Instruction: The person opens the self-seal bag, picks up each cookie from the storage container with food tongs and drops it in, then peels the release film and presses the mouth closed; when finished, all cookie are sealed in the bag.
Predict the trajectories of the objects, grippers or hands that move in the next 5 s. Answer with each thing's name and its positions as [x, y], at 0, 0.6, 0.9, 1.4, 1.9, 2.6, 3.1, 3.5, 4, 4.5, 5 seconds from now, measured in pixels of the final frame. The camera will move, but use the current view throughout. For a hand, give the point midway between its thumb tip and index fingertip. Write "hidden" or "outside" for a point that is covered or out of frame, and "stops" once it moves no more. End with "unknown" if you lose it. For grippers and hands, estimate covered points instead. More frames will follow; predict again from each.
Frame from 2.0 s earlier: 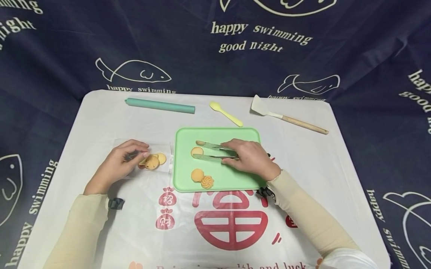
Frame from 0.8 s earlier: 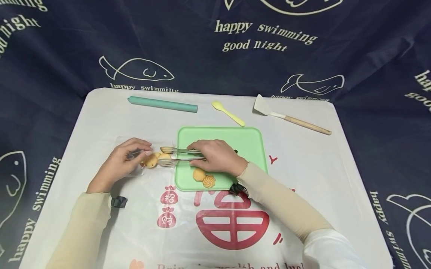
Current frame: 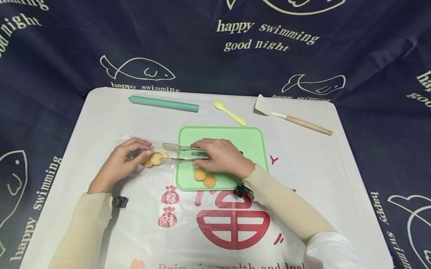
metal food tongs: [187, 154] [222, 163] [227, 156] [228, 157] [224, 163] [224, 163] [223, 161] [221, 159] [220, 161] stops
round swirl cookie: [200, 174] [200, 174] [202, 167] [201, 163] [201, 167] [202, 163] [202, 162] [201, 161] stops
right hand: [195, 156] [230, 167] [234, 161] [235, 161] [233, 166] [232, 166] [231, 165] [229, 162] [229, 164] stops

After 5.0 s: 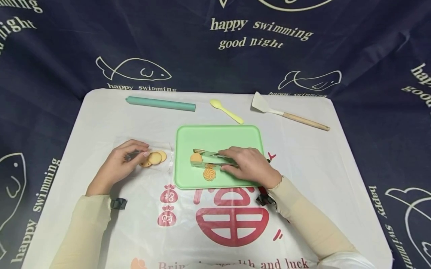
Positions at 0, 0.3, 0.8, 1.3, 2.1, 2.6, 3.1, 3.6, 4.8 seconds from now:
metal food tongs: [215, 159] [211, 158] [187, 156] [170, 155] [169, 153] [188, 155] [190, 156] [226, 168] [229, 165]
round swirl cookie: [196, 159] [191, 157] [167, 156] [152, 155] [157, 154] [169, 162] stops
round swirl cookie: [209, 174] [209, 174] [209, 174] [209, 174] [209, 174] [209, 174] [209, 174] [209, 174] [209, 165]
left hand: [152, 153] [152, 154] [152, 153] [150, 153] stops
right hand: [223, 162] [218, 161] [194, 158] [179, 157] [177, 154] [195, 157] [200, 158] [234, 171] [239, 169]

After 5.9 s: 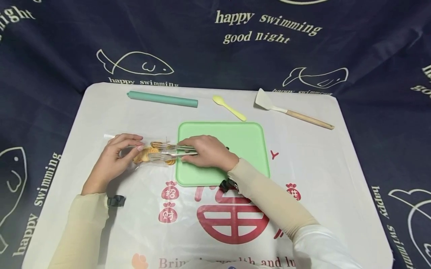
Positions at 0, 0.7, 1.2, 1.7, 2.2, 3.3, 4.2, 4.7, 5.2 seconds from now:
metal food tongs: [174, 151] [170, 153] [196, 139] [281, 149] [289, 155] [287, 158] stops
left hand: [145, 147] [145, 148] [145, 148] [148, 147] [146, 148] [149, 143] [157, 137] [149, 132] [151, 129]
right hand: [183, 152] [179, 154] [205, 144] [285, 145] [297, 156] [299, 148] [289, 149] [276, 146] [245, 144]

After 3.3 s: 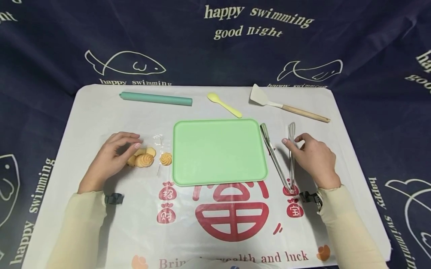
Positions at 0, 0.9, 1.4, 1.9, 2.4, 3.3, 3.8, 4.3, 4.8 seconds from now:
clear self-seal cookie bag: [140, 153] [141, 151] [139, 149] [141, 147] [140, 147] [141, 148] [141, 148] [142, 147] [142, 144]
left hand: [143, 144] [151, 138] [142, 133] [145, 130] [145, 130] [145, 131] [146, 129] [148, 129] [143, 126]
right hand: [295, 143] [285, 144] [272, 142] [241, 142] [170, 138] [147, 130] [150, 127] [156, 127] [178, 134]

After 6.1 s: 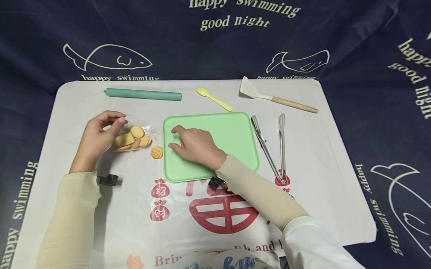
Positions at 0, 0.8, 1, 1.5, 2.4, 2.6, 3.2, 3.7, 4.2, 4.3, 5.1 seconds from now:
clear self-seal cookie bag: [129, 135] [133, 135] [131, 133] [132, 134] [132, 134] [136, 135] [140, 137] [141, 136] [138, 137] [140, 135] [181, 92]
round swirl cookie: hidden hidden hidden hidden hidden hidden [154, 131] [153, 129] [151, 129] [152, 124] [187, 103]
thin release film strip: hidden [153, 123] [155, 127] [163, 122] [168, 153] [173, 161] [198, 200] [213, 205] stops
left hand: [127, 117] [137, 123] [131, 116] [133, 115] [132, 113] [134, 113] [139, 113] [140, 114] [136, 113] [132, 111] [150, 80]
right hand: [174, 138] [159, 116] [164, 127] [176, 109] [188, 160] [197, 170] [218, 201] [188, 164] [157, 139] [159, 135] [217, 85]

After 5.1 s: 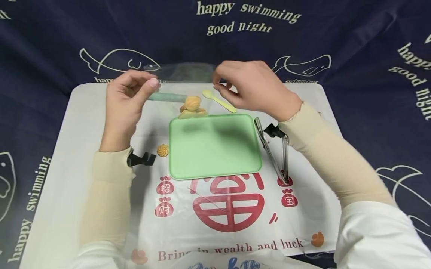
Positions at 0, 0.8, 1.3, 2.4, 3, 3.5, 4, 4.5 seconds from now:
clear self-seal cookie bag: [187, 92] [221, 115] [224, 124] [214, 139] [213, 146] [224, 139] [210, 149] [228, 113]
round swirl cookie: [193, 102] [229, 121] [233, 131] [209, 149] hidden hidden hidden hidden
left hand: [159, 80] [197, 102] [197, 106] [211, 117] [208, 125] [218, 120] [216, 110] [190, 104]
right hand: [221, 86] [253, 100] [256, 104] [228, 120] [222, 127] [218, 125] [224, 128] [251, 93]

